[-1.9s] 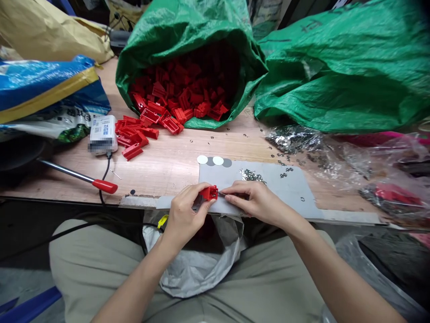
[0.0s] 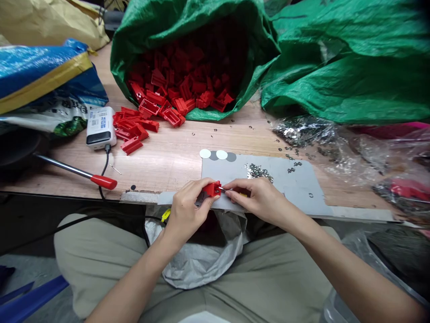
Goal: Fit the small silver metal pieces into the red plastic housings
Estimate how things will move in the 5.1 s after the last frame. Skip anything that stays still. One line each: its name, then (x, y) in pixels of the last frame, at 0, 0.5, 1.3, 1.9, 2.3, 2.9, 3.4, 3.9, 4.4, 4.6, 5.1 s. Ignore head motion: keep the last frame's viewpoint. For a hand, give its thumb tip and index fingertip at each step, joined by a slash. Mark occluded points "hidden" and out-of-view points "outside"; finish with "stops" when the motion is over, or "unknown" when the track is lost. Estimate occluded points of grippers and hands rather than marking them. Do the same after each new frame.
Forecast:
red plastic housing: (213, 188) (213, 190) (213, 192) (207, 207) (199, 208) hidden hidden hidden hidden hidden hidden
red plastic housing: (173, 117) (173, 117) (173, 117) (173, 117) (173, 117) (170, 117) (213, 201) (215, 189) stops
small metal tool with yellow handle: (230, 189) (230, 190) (242, 207) (220, 221) hidden hidden hidden (309, 169) (241, 188) (240, 187) (230, 186)
left hand: (216, 194)/(216, 184) (217, 194)/(218, 185) (207, 184)/(207, 181) (202, 196)/(212, 203) (190, 196)/(200, 209) (219, 234)/(220, 215) (218, 204)/(221, 189) (222, 197)/(213, 183) (222, 199)/(220, 187) (221, 198)/(221, 187) (221, 196)/(217, 184)
right hand: (228, 192)/(221, 192) (230, 191)/(222, 196) (238, 208)/(231, 190) (225, 221)/(208, 201) (223, 199)/(218, 181) (171, 128)/(170, 126) (239, 196)/(230, 198) (301, 169)/(296, 170) (223, 187)/(225, 182) (223, 187)/(224, 178) (220, 186)/(219, 191)

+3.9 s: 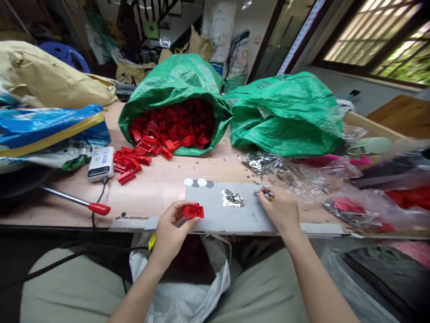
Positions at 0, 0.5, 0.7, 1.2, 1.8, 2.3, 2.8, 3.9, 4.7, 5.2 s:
red plastic housing: (193, 211) (191, 214) (190, 213) (191, 211) (193, 218) (198, 240) (194, 217) stops
small metal tool with yellow handle: (266, 191) (212, 207) (213, 207) (205, 206) (214, 213) (209, 223) (242, 206) (236, 194) (218, 206) (222, 202)
left hand: (198, 216)/(192, 205) (198, 218)/(196, 207) (197, 216)/(197, 207) (198, 216)/(194, 205) (198, 222)/(193, 213) (203, 246)/(199, 236) (198, 222)/(198, 212) stops
right hand: (260, 192)/(258, 193) (198, 207)/(202, 204) (199, 208)/(201, 201) (196, 206)/(198, 213) (201, 211)/(204, 224) (201, 231)/(200, 236) (234, 204)/(232, 204) (230, 195)/(228, 197) (212, 203)/(209, 206) (217, 202)/(215, 207)

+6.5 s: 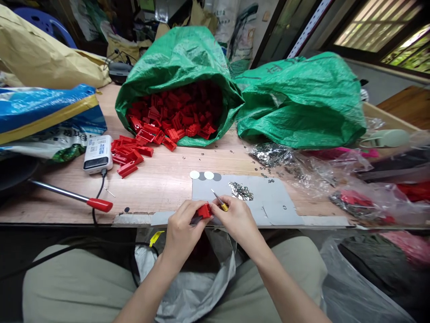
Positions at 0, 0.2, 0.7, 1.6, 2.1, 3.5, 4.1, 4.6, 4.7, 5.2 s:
small metal tool with yellow handle: (221, 203) (221, 205) (222, 204) (221, 203) (228, 206) (222, 212) (221, 211) (220, 210) (221, 211) (225, 212)
right hand: (213, 204)/(214, 210) (213, 204)/(212, 210) (213, 206)/(214, 207) (212, 207)/(214, 204) (222, 205)/(218, 210) (220, 212)/(218, 216) stops

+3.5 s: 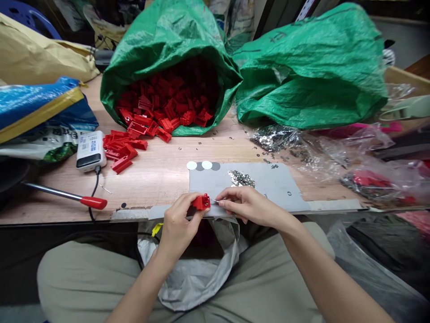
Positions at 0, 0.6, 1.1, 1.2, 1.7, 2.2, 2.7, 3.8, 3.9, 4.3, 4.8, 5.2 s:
red plastic housing: (202, 203) (202, 204) (203, 204) (203, 203) (203, 203) (203, 204) (193, 207) (175, 219) (175, 219) (180, 218) (182, 219) (206, 247)
small metal tool with yellow handle: (222, 202) (220, 201) (220, 200) (220, 201) (224, 202) (221, 202) (215, 221) (198, 223) (198, 223) (197, 226) (171, 192) (158, 176)
left hand: (205, 206)/(205, 197) (204, 208)/(207, 199) (205, 207)/(206, 198) (205, 207)/(206, 198) (204, 208)/(207, 198) (205, 208)/(207, 198) (185, 198)/(192, 200) (171, 218)/(170, 224) (171, 217)/(171, 224) (170, 204)/(182, 215) (176, 207)/(185, 221) (219, 256)/(208, 237)
right hand: (219, 203)/(217, 206) (217, 202)/(212, 205) (216, 201)/(213, 205) (217, 202)/(212, 205) (219, 201)/(214, 207) (218, 202)/(218, 210) (222, 220)/(211, 201) (194, 229)/(183, 212) (195, 228)/(183, 212) (200, 231)/(186, 202) (203, 225)/(183, 209) (177, 171)/(179, 155)

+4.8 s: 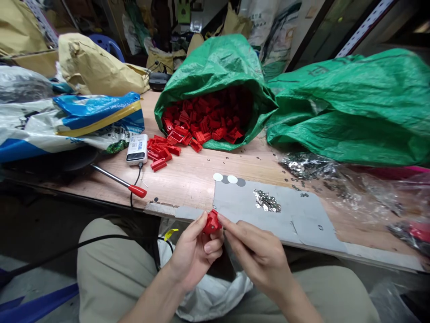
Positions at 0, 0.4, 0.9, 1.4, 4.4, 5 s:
red plastic housing: (212, 223) (223, 260) hidden hidden hidden hidden
red plastic housing: (159, 164) (159, 164) (173, 169) (241, 222) hidden (228, 217)
small metal tool with yellow handle: (203, 197) (192, 181) (181, 165) (276, 239) hidden (260, 214)
left hand: (209, 211)/(213, 226) (236, 272)/(227, 251) (208, 221)/(210, 218) (251, 236)/(239, 212) unknown
right hand: (231, 233)/(216, 214) (209, 180)/(210, 166) (171, 171)/(175, 172) (258, 224)/(250, 221) unknown

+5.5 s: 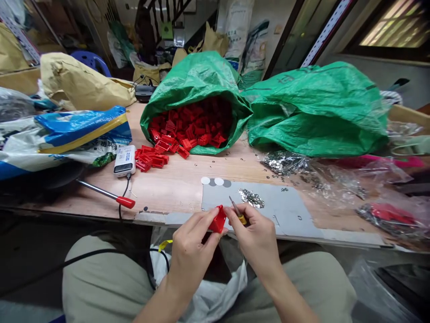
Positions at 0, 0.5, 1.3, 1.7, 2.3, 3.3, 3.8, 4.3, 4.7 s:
red plastic housing: (217, 220) (214, 221) (226, 236) (229, 246) (212, 214) stops
small metal tool with yellow handle: (239, 213) (235, 214) (236, 223) (238, 232) (251, 190) (226, 208) (225, 209) (225, 208) (230, 210)
left hand: (220, 226)/(223, 209) (218, 227)/(220, 211) (223, 241)/(231, 225) (230, 253)/(234, 236) (214, 218)/(213, 208) (213, 219)/(211, 209) (213, 218)/(211, 209) (214, 219)/(211, 210) (214, 218)/(212, 205)
right hand: (226, 208)/(228, 218) (221, 209)/(226, 218) (230, 225)/(227, 233) (235, 240)/(229, 245) (245, 190)/(244, 192) (213, 209)/(220, 214) (215, 209)/(224, 219) (217, 212)/(222, 218) (226, 209)/(224, 212)

